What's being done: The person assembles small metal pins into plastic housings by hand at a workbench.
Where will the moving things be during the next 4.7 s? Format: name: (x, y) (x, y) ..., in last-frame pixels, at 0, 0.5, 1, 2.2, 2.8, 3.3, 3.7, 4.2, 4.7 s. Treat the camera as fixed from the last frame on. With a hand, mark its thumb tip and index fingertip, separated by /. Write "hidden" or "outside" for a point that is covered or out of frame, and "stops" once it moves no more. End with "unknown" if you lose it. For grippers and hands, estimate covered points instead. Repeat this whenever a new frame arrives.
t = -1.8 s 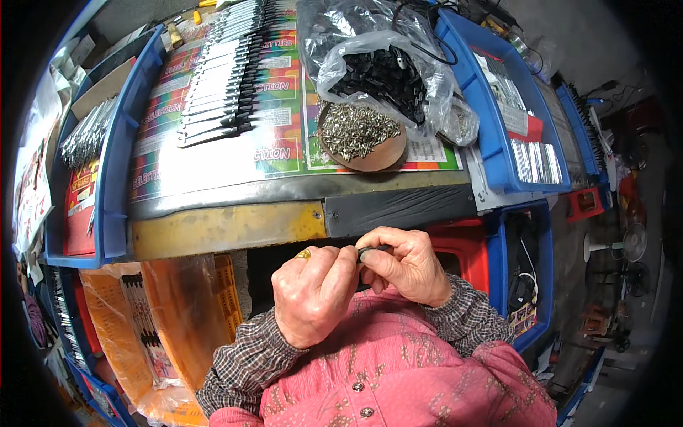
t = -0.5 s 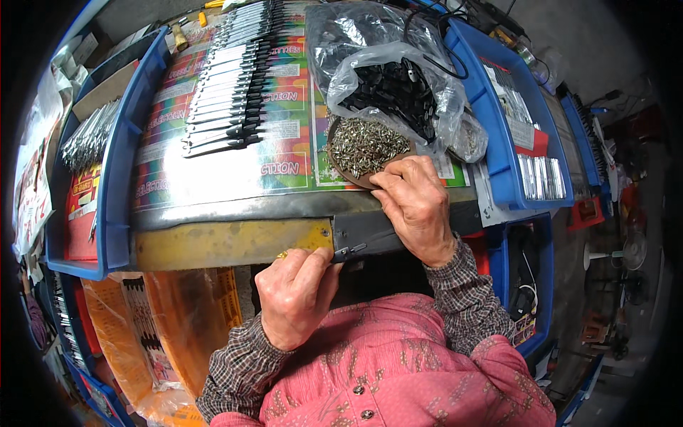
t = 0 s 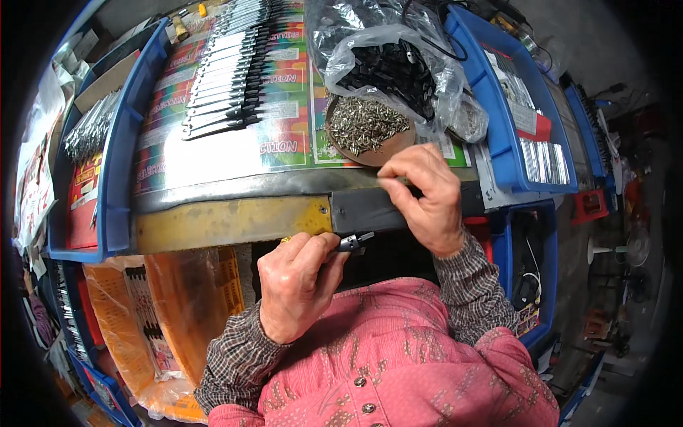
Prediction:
metal tool with black plastic head: (349, 243) (355, 249) (354, 249) (356, 244) (362, 242) (357, 250) (353, 252) (350, 253) (305, 197)
small metal pin: (379, 178) (363, 247) hidden hidden hidden hidden hidden hidden hidden
left hand: (339, 253)/(334, 243) (348, 260)/(344, 247) (346, 261)/(344, 247) (346, 255)/(345, 241) (348, 256)/(349, 240) (346, 260)/(346, 247) (344, 263)/(344, 248) (346, 262)/(346, 250) (298, 206)/(295, 192)
right hand: (384, 182)/(390, 176) (366, 251)/(373, 239) (366, 258)/(368, 244) (366, 250)/(370, 242) (361, 248)/(350, 234) (366, 242)/(348, 239) (358, 245)/(345, 242) (354, 244)/(347, 244) (372, 227)/(374, 202)

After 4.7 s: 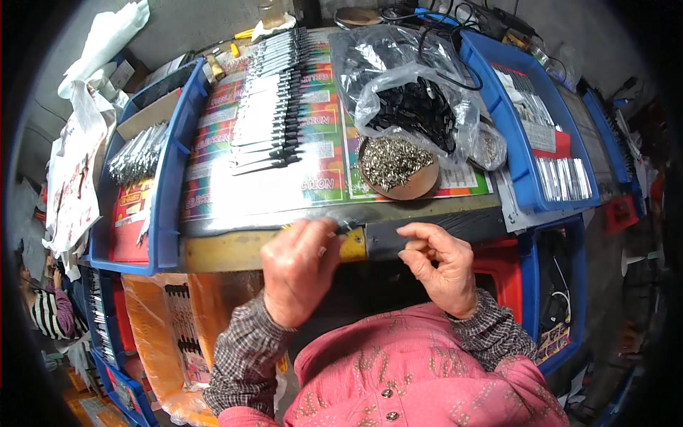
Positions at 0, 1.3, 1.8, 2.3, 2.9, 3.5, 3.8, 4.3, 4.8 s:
left hand: (336, 236)/(333, 223) (276, 81)/(280, 74) (273, 81)/(281, 73) (203, 156)/(205, 150) (162, 188)/(161, 186) (137, 189)/(138, 187) (137, 185)/(136, 186) (138, 181)/(138, 177) (195, 197)/(194, 195)
right hand: (401, 254)/(403, 231) (400, 254)/(401, 243) (400, 253)/(401, 243) (414, 238)/(412, 233) (414, 228)/(413, 225) (431, 232)/(434, 226) (520, 197)/(523, 193) (544, 161)/(542, 152) (538, 161)/(542, 153)

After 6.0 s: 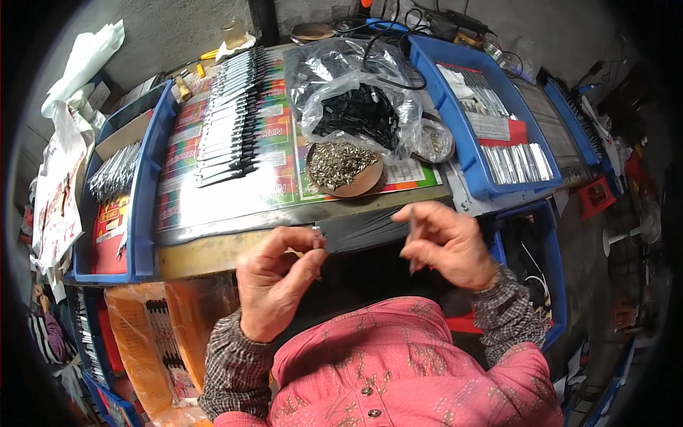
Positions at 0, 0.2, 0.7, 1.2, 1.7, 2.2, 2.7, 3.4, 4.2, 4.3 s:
slim silver metal leg: (318, 250) (334, 263) (345, 263) (347, 265) (346, 266) (345, 262) (356, 269) (335, 242) (326, 242) (326, 242)
slim silver metal leg: (412, 239) (367, 262) (352, 266) (354, 266) (353, 267) (351, 263) (359, 269) (337, 245) (328, 244) (328, 245)
left hand: (317, 254)/(318, 244) (336, 261)/(337, 251) (342, 265)/(346, 257) (345, 266)/(350, 258) (344, 264)/(349, 256) (343, 259)/(348, 253) (351, 284)/(354, 276) (333, 253)/(330, 242) (325, 249)/(322, 240) (325, 250)/(322, 241)
right hand: (405, 247)/(396, 215) (361, 274)/(349, 235) (343, 279)/(336, 235) (345, 279)/(336, 238) (345, 278)/(337, 238) (345, 275)/(336, 230) (358, 268)/(354, 261) (367, 165)/(370, 158) (346, 123)/(347, 116) (348, 120)/(348, 112)

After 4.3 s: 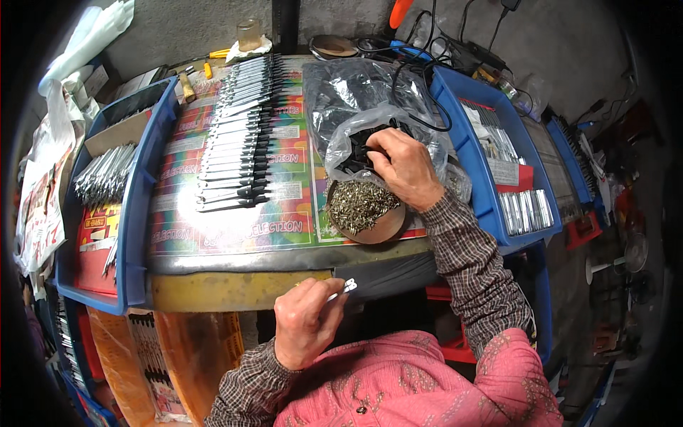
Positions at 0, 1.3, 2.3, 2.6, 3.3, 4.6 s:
slim silver metal leg: (343, 287) (359, 324) hidden hidden hidden hidden
slim silver metal leg: (345, 290) (361, 325) hidden hidden hidden hidden
black plastic housing: hidden (378, 311) (373, 330) (374, 331) (374, 336) (356, 304)
left hand: (340, 295)/(339, 287) (360, 326)/(364, 316) (358, 338)/(361, 330) (360, 340)/(364, 332) (360, 341)/(362, 334) (343, 312)/(343, 303)
right hand: (370, 155)/(371, 147) (385, 303)/(375, 298) (373, 334)/(367, 322) (372, 339)/(371, 324) unknown

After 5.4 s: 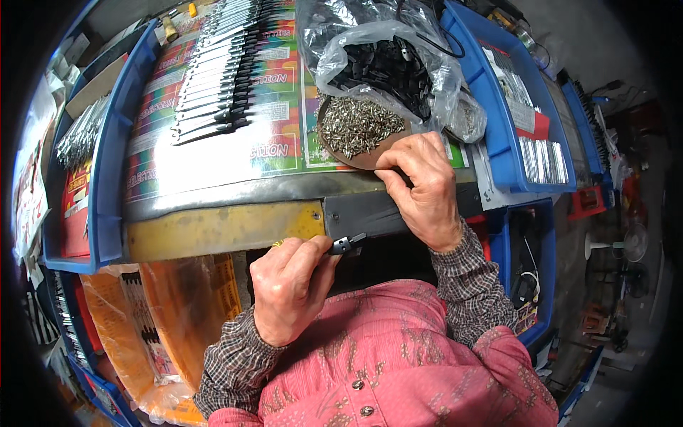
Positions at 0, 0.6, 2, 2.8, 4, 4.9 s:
black plastic housing: (345, 244) (356, 264) hidden (356, 240) (348, 243) (353, 253)
small metal pin: (376, 171) (357, 257) hidden hidden hidden hidden
small metal pin: hidden hidden hidden hidden (377, 176) (358, 253)
left hand: (328, 254)/(327, 244) (344, 270)/(346, 259) (350, 266)/(356, 253) (342, 252)/(342, 237) (332, 254)/(329, 245) (345, 268)/(342, 252)
right hand: (384, 170)/(387, 165) (362, 254)/(368, 249) (366, 261)/(372, 249) (383, 180)/(383, 157) (385, 175)/(390, 170) (360, 254)/(368, 246)

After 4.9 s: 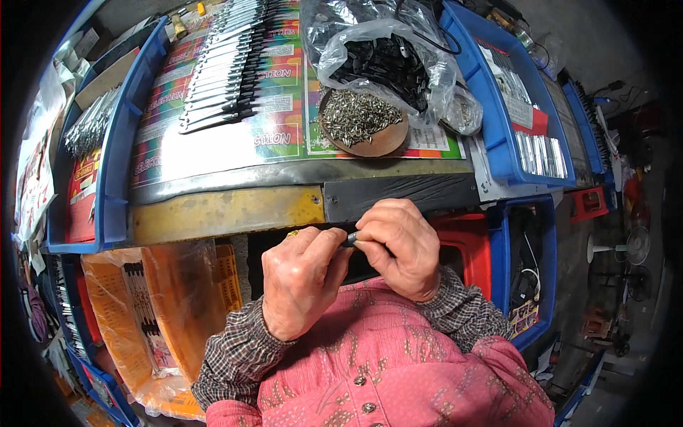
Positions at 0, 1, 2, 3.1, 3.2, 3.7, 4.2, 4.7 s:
black plastic housing: (351, 238) (357, 235) (308, 187) hidden hidden hidden hidden hidden
left hand: (343, 254)/(340, 237) (346, 247)/(346, 234) (294, 198)/(295, 184) (224, 46)/(225, 35) (224, 45)/(226, 35) (226, 41)/(228, 31) (228, 40)/(230, 28) (236, 42)/(243, 31)
right hand: (358, 239)/(366, 231) (365, 247)/(368, 231) (369, 206)/(375, 183) (359, 216)/(365, 205) (358, 218)/(364, 205) (355, 225)/(361, 205) stops

